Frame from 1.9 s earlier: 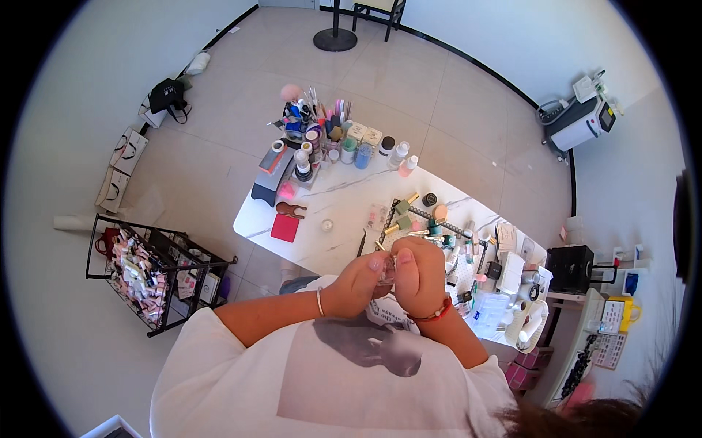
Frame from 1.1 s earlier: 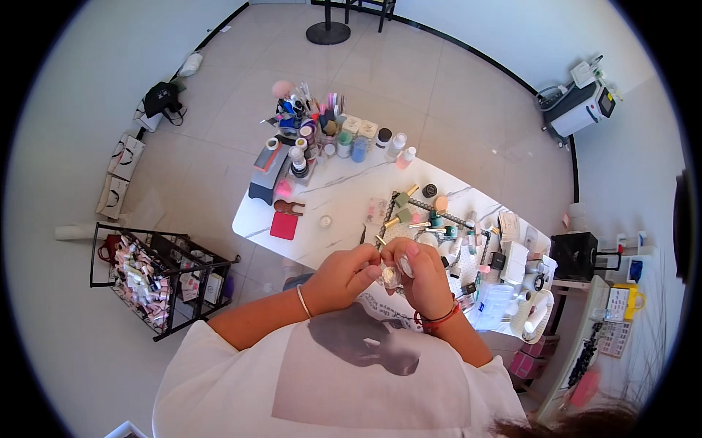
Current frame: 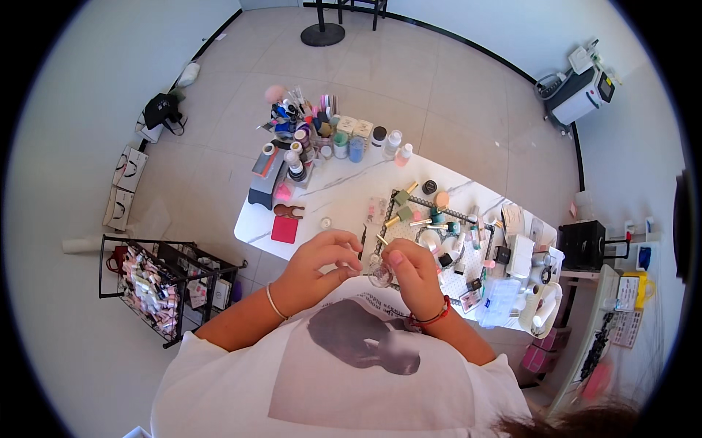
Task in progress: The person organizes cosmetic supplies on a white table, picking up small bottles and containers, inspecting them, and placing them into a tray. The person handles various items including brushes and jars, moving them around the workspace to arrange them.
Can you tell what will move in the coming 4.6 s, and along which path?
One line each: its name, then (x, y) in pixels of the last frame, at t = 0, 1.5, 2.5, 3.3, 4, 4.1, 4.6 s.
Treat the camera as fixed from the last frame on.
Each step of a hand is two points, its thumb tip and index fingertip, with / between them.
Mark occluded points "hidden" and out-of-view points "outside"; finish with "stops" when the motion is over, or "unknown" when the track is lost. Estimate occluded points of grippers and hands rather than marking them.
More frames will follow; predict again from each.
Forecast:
left hand: (352, 270)/(355, 266) (359, 280)/(369, 279) (358, 279)/(368, 276) (363, 279)/(379, 275) (368, 298)/(382, 280) (372, 302)/(384, 278) (372, 263)/(383, 270)

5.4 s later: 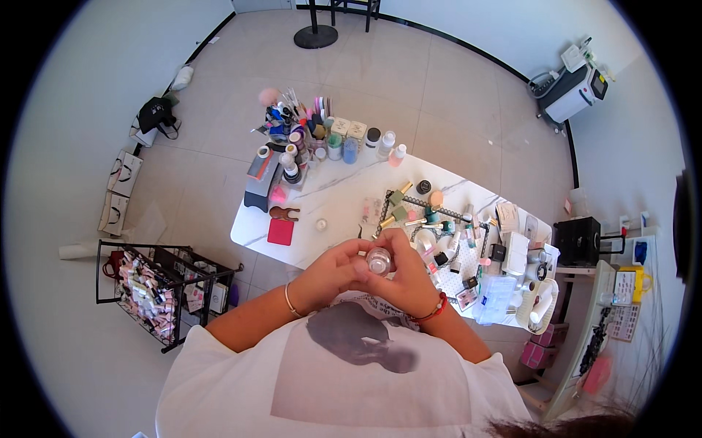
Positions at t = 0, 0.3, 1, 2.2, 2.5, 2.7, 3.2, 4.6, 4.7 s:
small clear powder jar: (378, 262) (373, 267) (317, 221) (323, 184) (325, 167) (325, 164) stops
small clear jar with pale contents: (321, 224) (321, 224) (321, 224) (321, 224) (321, 224) (321, 224) (321, 224) (324, 179) (327, 164)
left hand: (371, 267)/(379, 251) (372, 271)/(374, 260) (315, 215)/(318, 215) (318, 219)/(326, 202) (324, 200)/(332, 188) (323, 199)/(332, 187) (327, 192)/(334, 183) (323, 192)/(328, 179) (324, 177)/(330, 165)
right hand: (365, 272)/(379, 246) (363, 278)/(365, 242) (393, 249)/(392, 240) (377, 280)/(373, 270) (375, 279)/(374, 277) (373, 275)/(376, 279) (373, 272)/(375, 274) stops

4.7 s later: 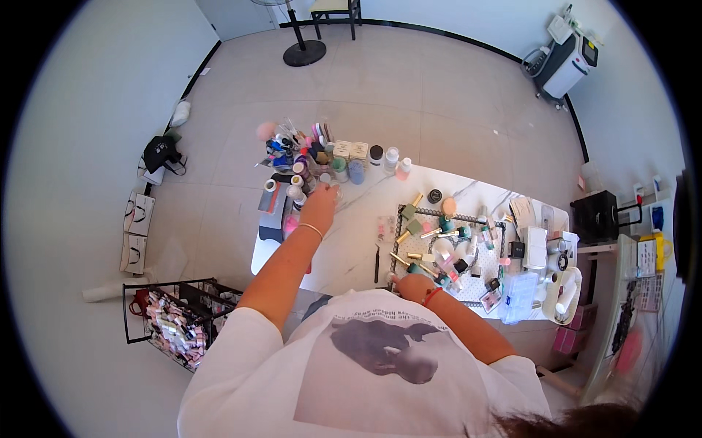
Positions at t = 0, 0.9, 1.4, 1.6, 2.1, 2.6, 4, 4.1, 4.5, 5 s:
small clear jar with pale contents: (333, 191) (332, 183) (332, 182) (329, 181) (322, 179) (322, 179) hidden hidden hidden hidden
small clear jar with pinkish contents: (392, 278) (392, 278) (392, 278) (392, 278) (392, 278) (389, 275) (328, 183) stops
left hand: (334, 201)/(337, 189) (331, 187)/(329, 185) (329, 187)/(326, 185) (329, 188)/(326, 185) (360, 230)/(362, 219) (384, 285)/(392, 271) (330, 187)/(325, 179) stops
right hand: (392, 286)/(398, 292) (391, 289)/(390, 285) (389, 286)/(395, 290) (389, 286)/(395, 291) (392, 286)/(396, 290) (396, 283)/(391, 270) (408, 288)/(410, 285) stops

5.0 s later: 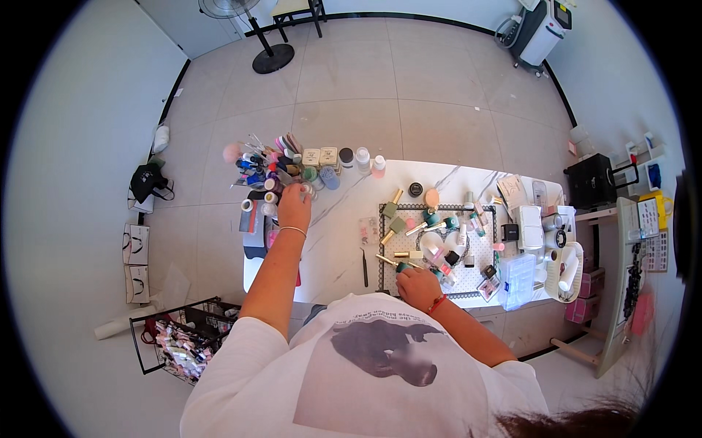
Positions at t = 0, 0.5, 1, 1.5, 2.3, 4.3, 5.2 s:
dark tweezers: (364, 267) (364, 267) (362, 261) (331, 265) (315, 266) hidden (284, 270)
left hand: (308, 197)/(302, 190) (337, 240)/(334, 232) (364, 278)/(360, 274) (333, 272)/(329, 267) (319, 275)/(312, 275) (320, 266)/(317, 256) (370, 275)/(373, 258)
right hand: (399, 285)/(403, 283) (402, 278)/(401, 276) (402, 279)/(403, 278) (403, 278)/(404, 275) (405, 278)/(406, 277) (407, 272)/(404, 271) (401, 274)/(404, 275)

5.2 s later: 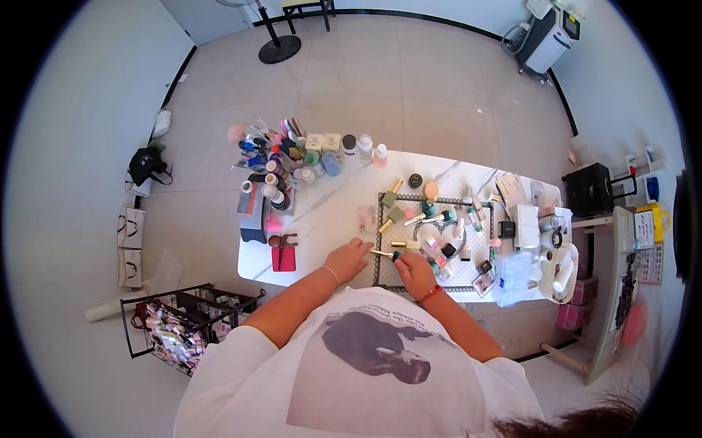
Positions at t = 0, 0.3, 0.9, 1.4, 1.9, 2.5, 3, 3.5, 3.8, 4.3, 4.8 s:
green nail polish bottle with gold cap: (391, 255) (391, 256) (320, 239) (308, 209) (339, 234) (358, 258) stops
small round dark-rimmed jar: (465, 255) (465, 255) (465, 255) (465, 255) (465, 255) (465, 255) (466, 249) (384, 257) (361, 257) (315, 222) (314, 214)
left hand: (365, 264)/(369, 247) (372, 261)/(371, 254) (323, 240)/(320, 236) (305, 210)/(301, 205) (339, 235)/(334, 231) (355, 266)/(355, 259) (348, 261)/(349, 248) (380, 274)/(381, 248) (370, 267)/(370, 247) (313, 231)/(317, 220) (312, 226)/(317, 219)
right hand: (397, 263)/(400, 265) (398, 265)/(401, 265) (399, 264)/(403, 264) (399, 264)/(403, 264) (406, 263)/(409, 257) (473, 249)/(476, 245) (460, 253)/(467, 245) (388, 254)/(390, 250) (378, 257)/(380, 253) (436, 262)/(435, 265) (438, 263)/(438, 264)

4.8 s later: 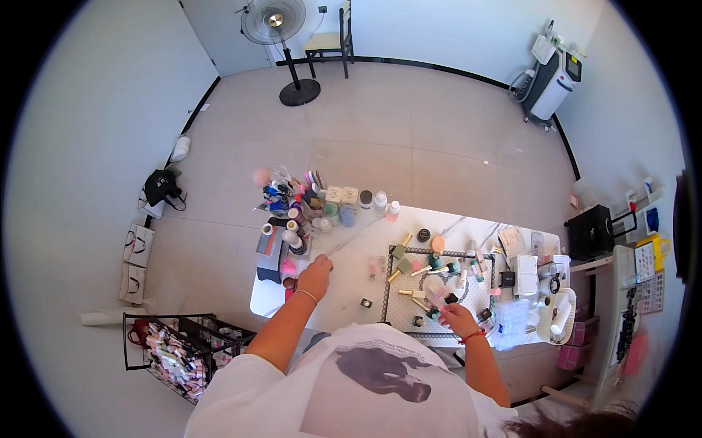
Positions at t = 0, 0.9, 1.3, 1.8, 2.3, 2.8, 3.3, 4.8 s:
small round dark-rimmed jar: (328, 261) (326, 243) stops
small black square case: (484, 314) (484, 314) (484, 314) (484, 314) (482, 314) (481, 313) (448, 289) (327, 275)
left hand: (325, 272)/(329, 266) (325, 275)/(321, 243) (325, 272)/(318, 240) (328, 266)/(317, 236) (337, 275)/(334, 251) (344, 304)/(349, 292) (367, 309)/(374, 290) (322, 280)/(327, 265)
right hand: (441, 311)/(441, 312) (444, 309)/(445, 314) (445, 309)/(447, 315) (451, 311)/(452, 312) (461, 313)/(468, 303) (478, 321)/(485, 307) (448, 300)/(456, 285) unknown

